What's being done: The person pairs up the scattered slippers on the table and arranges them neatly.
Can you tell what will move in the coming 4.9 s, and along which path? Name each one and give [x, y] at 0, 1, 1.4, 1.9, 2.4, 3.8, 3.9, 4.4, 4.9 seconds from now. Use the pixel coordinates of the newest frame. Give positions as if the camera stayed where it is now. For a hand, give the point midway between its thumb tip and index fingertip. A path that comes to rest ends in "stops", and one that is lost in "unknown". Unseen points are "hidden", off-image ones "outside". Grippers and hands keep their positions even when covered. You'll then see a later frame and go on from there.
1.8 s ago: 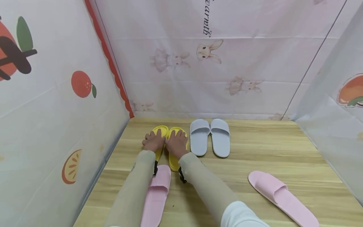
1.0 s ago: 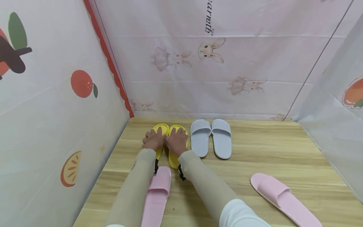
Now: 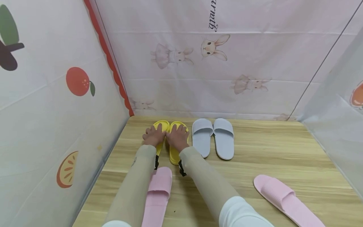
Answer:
left hand: [161, 127] [161, 126] [161, 125] [161, 124] [161, 124] [165, 118] [166, 119] [176, 119] [186, 125]
right hand: [169, 129] [168, 127] [169, 126] [169, 124] [168, 122] [173, 118] [173, 119] [181, 120] [190, 129]

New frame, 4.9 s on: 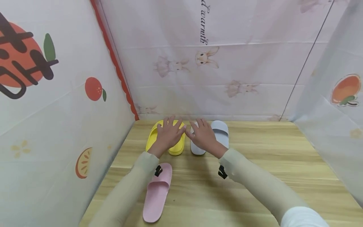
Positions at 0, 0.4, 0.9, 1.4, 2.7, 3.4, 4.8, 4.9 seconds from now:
pink slipper: [157, 192] [157, 192] [157, 192] [157, 192] [158, 191] [158, 191] [176, 193] [177, 193]
pink slipper: [274, 188] [274, 188] [274, 188] [274, 188] [278, 194] [277, 194] [263, 204] [262, 204]
left hand: [182, 123] [184, 132] [180, 146] [173, 151] [170, 178] [170, 176] [187, 178] [188, 178]
right hand: [186, 127] [191, 134] [204, 142] [221, 152] [253, 178] [254, 179] [247, 179] [246, 178]

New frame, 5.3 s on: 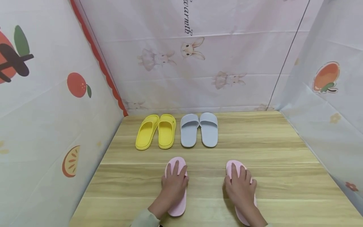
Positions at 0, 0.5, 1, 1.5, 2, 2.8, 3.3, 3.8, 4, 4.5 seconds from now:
pink slipper: [176, 187] [184, 186] [189, 188] [193, 187] [196, 188] [200, 187] [208, 187] [221, 185] [225, 185] [233, 184]
pink slipper: [242, 192] [235, 191] [229, 190] [225, 189] [223, 189] [224, 189] [233, 189] [247, 190] [251, 190] [259, 189]
left hand: [185, 171] [192, 171] [196, 170] [200, 171] [204, 171] [207, 172] [216, 171] [229, 171] [234, 171] [242, 170]
right hand: [229, 168] [221, 167] [215, 166] [211, 166] [211, 166] [212, 165] [221, 164] [235, 164] [239, 165] [247, 164]

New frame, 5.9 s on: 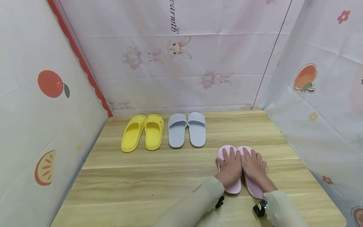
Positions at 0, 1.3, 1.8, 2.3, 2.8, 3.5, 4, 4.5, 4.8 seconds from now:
pink slipper: [230, 169] [229, 159] [229, 156] [229, 154] [229, 152] [229, 147] [229, 144] [229, 141] [228, 141]
pink slipper: [253, 172] [252, 164] [251, 159] [249, 156] [249, 152] [248, 148] [247, 145] [246, 142] [245, 141]
left hand: [236, 155] [235, 146] [234, 142] [234, 140] [234, 138] [233, 134] [233, 131] stops
right hand: [240, 151] [240, 144] [240, 140] [238, 137] [238, 134] [237, 130] [237, 127] [236, 126] [234, 125]

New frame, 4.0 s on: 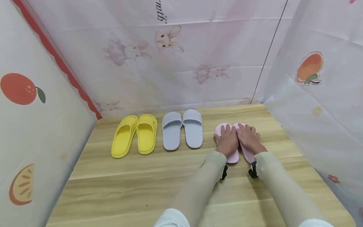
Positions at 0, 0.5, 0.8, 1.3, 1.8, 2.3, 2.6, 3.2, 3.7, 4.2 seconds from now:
pink slipper: [227, 143] [227, 141] [226, 140] [226, 139] [226, 137] [226, 134] [225, 132] [225, 130] [225, 127] [224, 127]
pink slipper: [247, 144] [246, 141] [245, 139] [245, 138] [244, 137] [243, 134] [243, 132] [243, 130] [243, 127] [242, 127]
left hand: [232, 130] [232, 127] [230, 127] [231, 126] [231, 125] [231, 122] [230, 120] [229, 118] [229, 116] [229, 115]
right hand: [235, 126] [235, 123] [233, 123] [234, 122] [233, 120] [233, 118] [232, 117] [231, 114] [231, 113] [230, 111]

